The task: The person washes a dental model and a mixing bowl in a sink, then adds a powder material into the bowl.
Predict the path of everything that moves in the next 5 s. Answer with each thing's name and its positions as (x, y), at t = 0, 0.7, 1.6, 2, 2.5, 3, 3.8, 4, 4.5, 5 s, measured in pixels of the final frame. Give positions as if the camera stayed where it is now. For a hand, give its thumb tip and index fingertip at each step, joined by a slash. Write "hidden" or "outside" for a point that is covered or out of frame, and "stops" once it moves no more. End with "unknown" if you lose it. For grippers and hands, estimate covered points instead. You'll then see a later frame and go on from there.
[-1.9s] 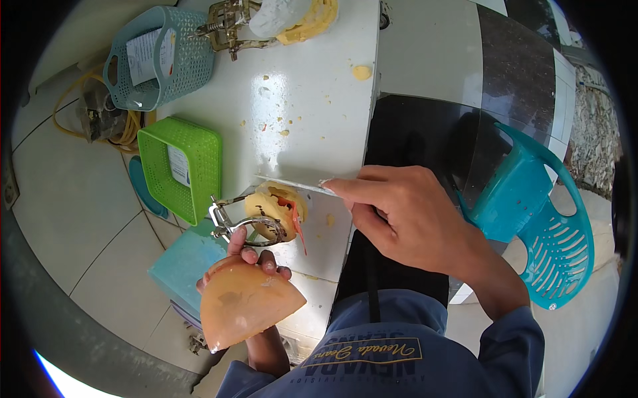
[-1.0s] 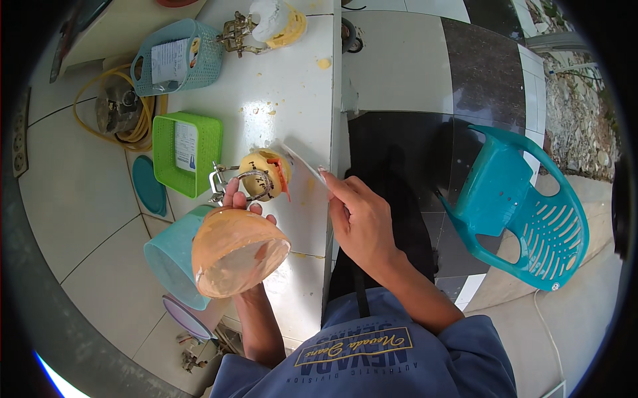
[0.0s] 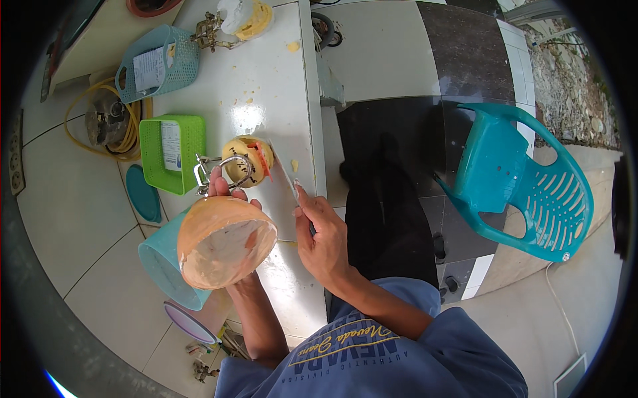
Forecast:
orange rubber mixing bowl: (226, 243) (255, 253) (227, 278) (224, 270) (203, 243) (223, 246) (226, 245) (232, 244) (253, 250) (254, 265)
light blue spatula: (294, 187) (289, 279) (374, 302) (331, 313) (295, 185) (279, 191) (298, 174) (307, 163) (310, 247) (283, 258)
left hand: (193, 230)/(214, 171) (203, 263)/(212, 233) (187, 307)/(182, 262) (178, 297)/(187, 248) (157, 253)/(175, 194) (172, 233)/(197, 189) (177, 238)/(197, 193) (186, 236)/(200, 192) (211, 252)/(221, 229) (212, 278)/(205, 243)
right hand: (304, 213)/(299, 186) (352, 296)/(312, 282) (409, 308)/(390, 308) (366, 315)/(341, 305) (293, 213)/(295, 179) (275, 228)/(283, 195) (310, 196)/(306, 165) (315, 182)/(304, 156) (353, 262)/(335, 238) (319, 254)/(310, 246)

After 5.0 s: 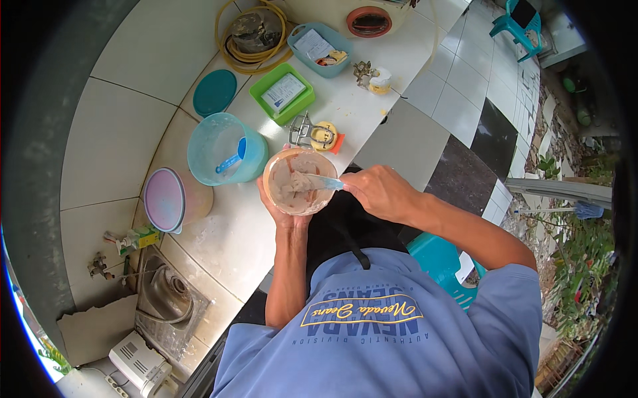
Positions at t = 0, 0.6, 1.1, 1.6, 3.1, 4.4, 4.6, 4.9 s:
orange rubber mixing bowl: (300, 181) (320, 172) (310, 174) (297, 187) (147, 278) (163, 297) (165, 300) (165, 301)
light blue spatula: (331, 183) (349, 171) (344, 184) (315, 201) (153, 284) (160, 304) (154, 300) (162, 308)
left hand: (265, 170)/(285, 150) (278, 170)/(303, 146) (266, 174)/(289, 145) (256, 184)/(280, 154) (148, 290)/(141, 280) (164, 307)/(157, 298) stops
right hand: (354, 189)/(348, 186) (383, 182)/(366, 165) (365, 186)/(359, 178) (354, 191)/(321, 187) (158, 285)/(153, 283) (159, 299)/(161, 296) (154, 296)/(156, 292) (158, 301)/(160, 297)

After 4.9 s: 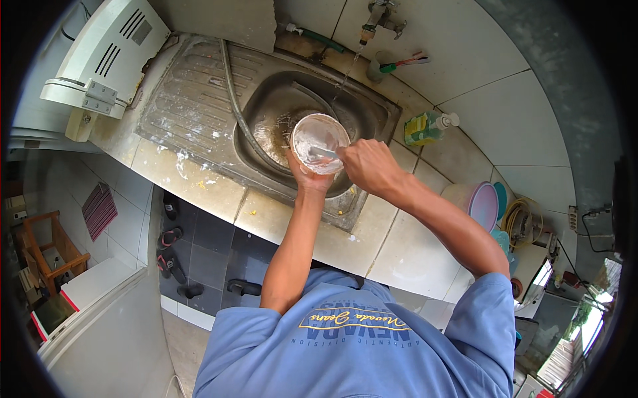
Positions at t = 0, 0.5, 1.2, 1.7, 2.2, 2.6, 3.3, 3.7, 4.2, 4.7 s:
orange rubber mixing bowl: (320, 143) (325, 154) (329, 154) (327, 154) (322, 143) (322, 135) (304, 101) (292, 104) (295, 135) (321, 144)
light blue spatula: (330, 153) (338, 158) (338, 147) (347, 132) (334, 149) (340, 145) (336, 96) (326, 96) (299, 161) (327, 171)
lump of white plaster: hidden hidden hidden hidden hidden hidden hidden hidden (285, 150) (317, 156)
left hand: (295, 138)/(309, 126) (300, 146)/(317, 134) (303, 148)/(319, 136) (304, 132)/(328, 132) (301, 130)/(320, 122) (296, 118)/(320, 111) (277, 78)/(297, 71) (262, 83)/(281, 72) (261, 122)/(287, 107) (295, 131)/(314, 120)
right hand: (356, 157)/(360, 160) (359, 170)/(362, 172) (354, 164)/(359, 165) (366, 137)/(371, 138) (362, 163)/(344, 142) (369, 160)/(356, 143) (363, 118)/(351, 95) (354, 114)/(342, 92) (311, 170)/(304, 171) (350, 184)/(339, 166)

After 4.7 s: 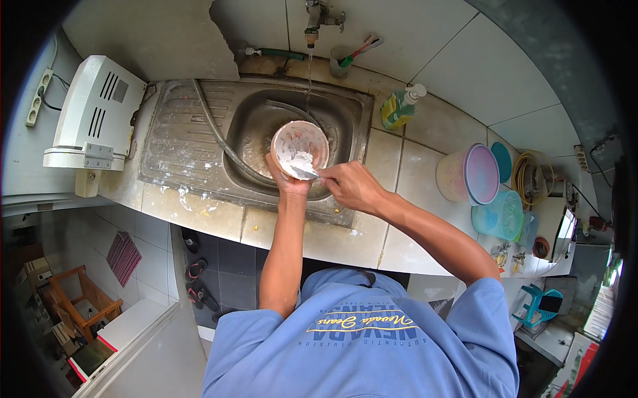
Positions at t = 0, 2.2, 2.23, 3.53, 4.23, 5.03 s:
orange rubber mixing bowl: (300, 150) (388, 206) (396, 209) (481, 239) (479, 233) (462, 241)
light blue spatula: (309, 173) (371, 211) (379, 212) (483, 223) (469, 227) (465, 249)
lump of white plaster: (299, 162) (375, 201) (384, 200) (462, 245) (463, 230) (468, 247)
left hand: (273, 144)/(287, 130) (353, 184)/(369, 172) (359, 188)/(375, 175) (457, 212)/(469, 208) (453, 210)/(466, 204) (434, 229)/(443, 224)
right hand: (333, 180)/(319, 166) (394, 229)/(381, 231) (404, 232)/(390, 232) (500, 248)/(501, 238) (487, 252)/(487, 243) (447, 249)/(443, 240)

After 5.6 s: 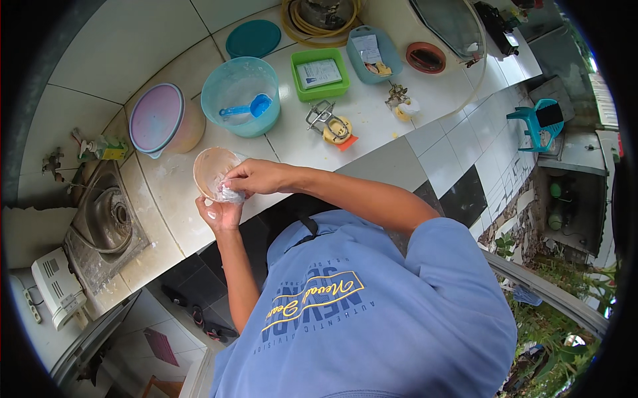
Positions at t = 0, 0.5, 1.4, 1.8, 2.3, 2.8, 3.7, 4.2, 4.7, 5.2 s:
orange rubber mixing bowl: (218, 174) (203, 171) stops
lump of white plaster: (228, 191) (367, 147) (380, 125) (363, 123) (345, 129) (338, 130) stops
left hand: (203, 192)/(217, 173) (219, 197)/(232, 183) (322, 124)/(325, 140) (319, 119)/(323, 132) (320, 119)/(325, 132) (326, 128)/(326, 133) (341, 142)/(330, 135) (338, 142)/(329, 135) (330, 134)/(323, 134) (331, 135)/(323, 132)
right hand: (228, 190)/(227, 195) (363, 149)/(355, 140) (384, 121)/(378, 119) (367, 117)/(361, 111) (345, 124)/(341, 119) (350, 125)/(345, 118) (350, 128)/(345, 120) (350, 124)/(349, 118) (341, 125)/(345, 121) (344, 122)/(344, 115)

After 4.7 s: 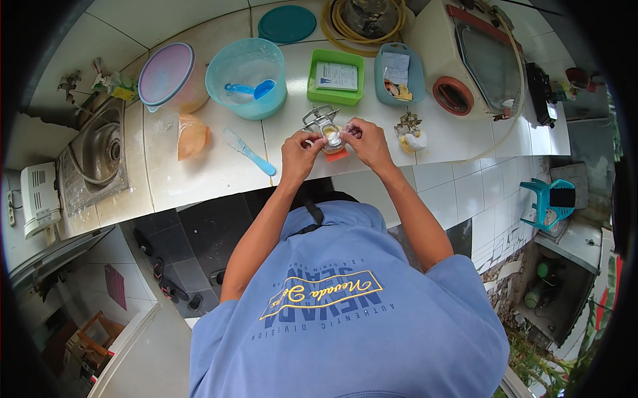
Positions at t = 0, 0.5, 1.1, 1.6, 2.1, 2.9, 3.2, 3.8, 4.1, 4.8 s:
left hand: (325, 141)/(320, 138) (326, 142)/(320, 137) (324, 146)/(321, 133) (325, 151)/(321, 138) (327, 168)/(325, 146) (328, 159)/(329, 136) (325, 155)/(324, 132) (328, 150)/(322, 129) (326, 152)/(320, 131) (323, 153)/(319, 141)
right hand: (341, 135)/(346, 133) (343, 133)/(347, 126) (341, 145)/(336, 138) (338, 140)/(333, 133) (363, 149)/(345, 133) (361, 149)/(344, 133) (354, 148)/(336, 138) (344, 141)/(332, 136) (350, 141)/(333, 133) (338, 148)/(327, 115)

